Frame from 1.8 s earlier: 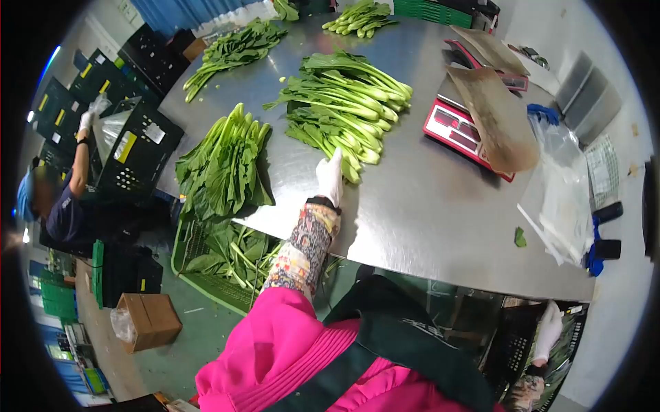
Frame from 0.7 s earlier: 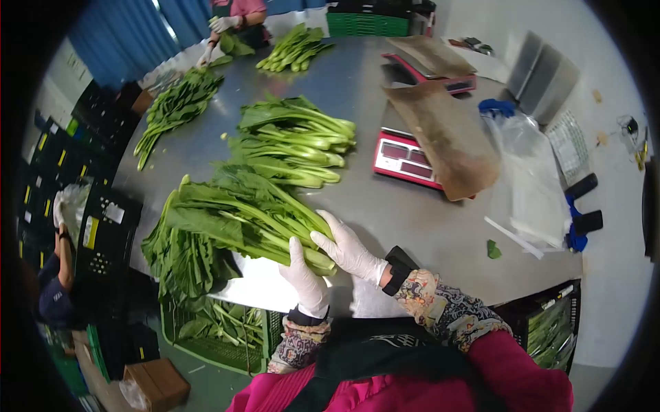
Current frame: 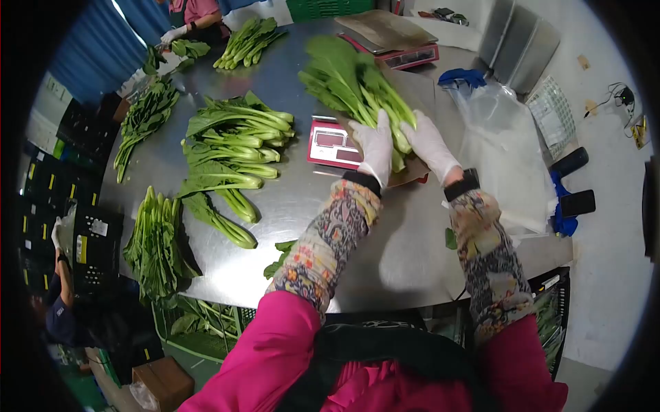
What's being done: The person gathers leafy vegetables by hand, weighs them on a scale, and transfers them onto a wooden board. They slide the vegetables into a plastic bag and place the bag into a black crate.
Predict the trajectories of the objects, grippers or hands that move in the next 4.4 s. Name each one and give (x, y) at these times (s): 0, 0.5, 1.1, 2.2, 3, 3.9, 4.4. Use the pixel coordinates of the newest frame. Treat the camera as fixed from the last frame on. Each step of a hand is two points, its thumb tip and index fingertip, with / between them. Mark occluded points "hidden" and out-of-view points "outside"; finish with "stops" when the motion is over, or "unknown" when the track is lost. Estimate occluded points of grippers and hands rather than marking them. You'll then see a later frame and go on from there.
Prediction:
bunch of leafy greens: (361, 95) (363, 107) (363, 107) (345, 234) (346, 282) (510, 303) (519, 292)
single leafy stalk: (294, 255) (322, 243) (288, 177) hidden hidden hidden hidden
thin brown board: (397, 154) (397, 154) (333, 138) (313, 250) (339, 303) (500, 306) (514, 309)
clear plastic bag: hidden hidden hidden hidden hidden (512, 181) (534, 212)
left hand: (381, 108)/(362, 115) (346, 230)/(321, 209) (309, 185)/(320, 163) (317, 236)/(315, 211) (333, 271)/(349, 257) (489, 205)/(488, 202) (523, 237)/(526, 233)
right hand: (401, 122)/(409, 106) (448, 129)/(446, 124) (443, 144)/(439, 138) (375, 273)/(375, 256) (406, 286)/(407, 270) (492, 384)/(498, 376) (503, 363)/(506, 356)

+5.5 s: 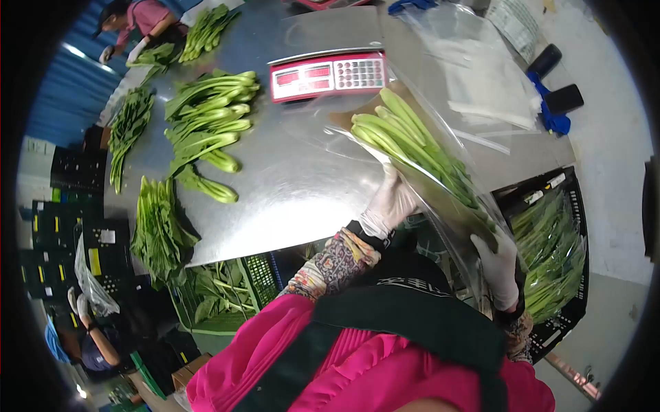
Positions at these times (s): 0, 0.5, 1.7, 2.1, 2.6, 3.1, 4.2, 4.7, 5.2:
bunch of leafy greens: (418, 154) (329, 94) (282, 68) (288, 173) (302, 185) (302, 185) (284, 196) (283, 193) (285, 201)
thin brown board: (423, 175) (325, 108) hidden (323, 31) hidden hidden (360, 34) stops
clear plastic bag: (418, 154) (313, 144) (240, 57) (307, 185) (324, 202) (322, 204) (294, 195) (295, 193) (298, 202)
white adhesive backing strip: hidden hidden hidden (374, 253) (388, 257) (392, 260) hidden hidden hidden
left hand: (387, 162)/(420, 151) (262, 143)/(308, 122) (225, 62)/(224, 43) (303, 261)/(313, 244) (351, 263)/(361, 271) (330, 282)/(336, 291) (278, 250)/(292, 257) (276, 247)/(289, 257) (281, 267)/(287, 263)
right hand: (476, 237)/(480, 216) (359, 208)/(302, 134) unknown

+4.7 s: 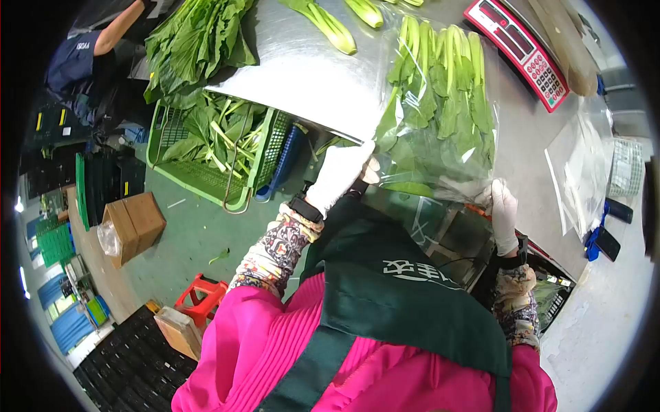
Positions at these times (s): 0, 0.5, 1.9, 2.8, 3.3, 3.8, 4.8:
bunch of leafy greens: (438, 103) (443, 116) (463, 110) (571, 311) (534, 379) (539, 340) hidden
clear plastic bag: (438, 111) (440, 124) (453, 115) (567, 313) (531, 371) (537, 331) hidden
left hand: (371, 146)/(375, 167) (372, 176)/(371, 173) (402, 162)/(395, 121) (524, 277)/(531, 267) (513, 339)/(520, 329) (532, 333)/(535, 324) outside
right hand: (495, 181)/(484, 197) (499, 196)/(488, 200) (508, 183)/(505, 177) (578, 385)/(582, 381) (515, 407)/(513, 404) (492, 355)/(494, 355) (543, 123)/(540, 114)

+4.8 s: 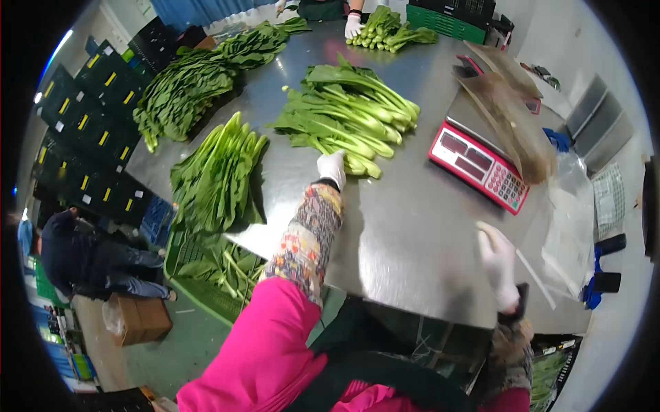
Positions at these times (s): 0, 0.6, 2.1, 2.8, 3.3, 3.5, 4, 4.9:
thin brown board: (507, 124) (507, 124) (507, 124) (507, 124) (507, 124) (507, 124) (507, 124) (454, 203)
bunch of leafy greens: (335, 139) (335, 134) (494, 113) (511, 109) (503, 116) (503, 116) (502, 113) (468, 174)
single leafy stalk: hidden hidden hidden hidden hidden (398, 93) (491, 102) hidden
left hand: (340, 149)/(339, 150) (336, 137)/(343, 139) (479, 99)/(478, 90) (513, 122)/(529, 117) (436, 103)/(447, 93) (398, 112)/(409, 101) (501, 135)/(516, 120) (453, 146)/(448, 146)
right hand: (485, 235)/(483, 227) (346, 157)/(364, 149) (527, 144)/(527, 134) (552, 166)/(554, 158) (549, 222)/(545, 219) (545, 219)/(541, 216) (552, 189)/(546, 187) (462, 223)/(458, 212)

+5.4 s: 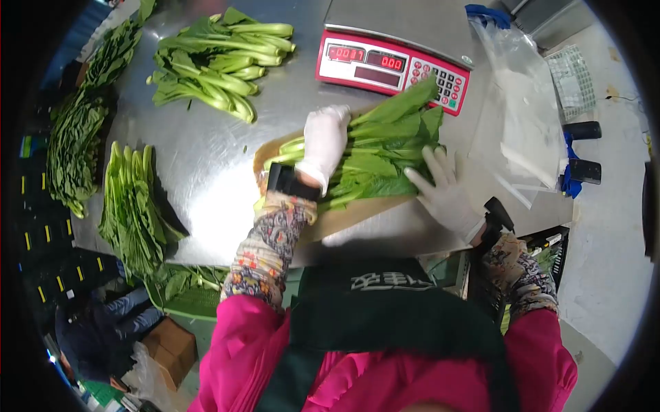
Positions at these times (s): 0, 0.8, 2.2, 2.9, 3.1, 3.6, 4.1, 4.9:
thin brown board: (345, 180) (506, 263) (576, 183) (464, 226) (454, 228) (619, 299) (570, 37) (469, 69)
bunch of leafy greens: (371, 152) (511, 260) (579, 161) (441, 175) (436, 164) (318, 222) (311, 178) (327, 213)
clear plastic bag: hidden (528, 129) (555, 153) (436, 216) (426, 221) (368, 191) (347, 209) (344, 230)
white adhesive backing strip: hidden hidden hidden hidden hidden hidden (404, 314) (409, 286)
left hand: (348, 122)/(348, 116) (507, 160)/(511, 149) (517, 166)/(509, 142) (362, 227)/(453, 208) (323, 246)/(443, 232) (329, 279)/(233, 186) (309, 251)/(345, 232) (364, 281)/(369, 292)
right hand: (424, 193)/(414, 170) (487, 334)/(493, 331) (547, 256)/(558, 252) (470, 313)/(503, 304) (478, 327)/(533, 299) unknown

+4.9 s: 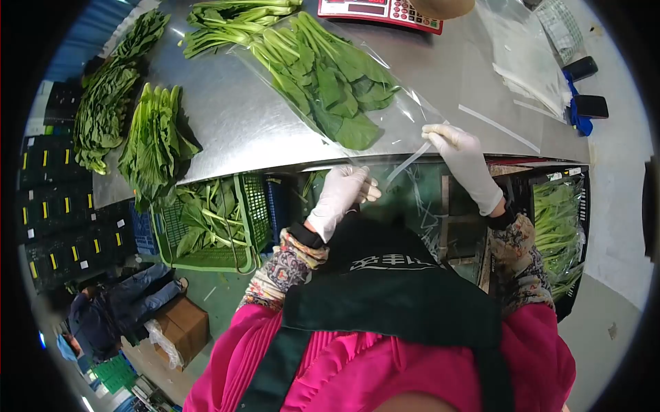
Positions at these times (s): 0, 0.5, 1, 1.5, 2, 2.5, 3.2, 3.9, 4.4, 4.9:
bunch of leafy greens: (322, 80) (322, 80) (322, 80) (313, 115) (297, 111) (319, 87) (622, 231) (586, 234) (588, 179) hidden
clear plastic bag: (340, 103) (348, 110) (336, 124) (314, 123) (302, 118) (324, 92) (628, 248) (587, 235) (589, 176) hidden
white adhesive backing strip: (412, 160) (429, 149) hidden hidden hidden hidden hidden hidden hidden hidden
left hand: (365, 165)/(373, 183) (341, 184)/(352, 193) (270, 201)/(266, 187) (278, 182)/(291, 187) (278, 173)/(293, 186) (317, 161)/(302, 131) (504, 142)/(504, 121) (566, 204)/(564, 202) (271, 18)/(238, 44) (242, 32)/(245, 34)
right hand: (432, 138)/(429, 129) (371, 208)/(369, 205) (458, 193)/(453, 169) (404, 136)/(397, 137) (400, 131)/(393, 120) (407, 122)/(411, 111) (597, 198)/(600, 190) (589, 230)/(599, 222) (474, 93)/(467, 80) (263, 13)/(266, 8)

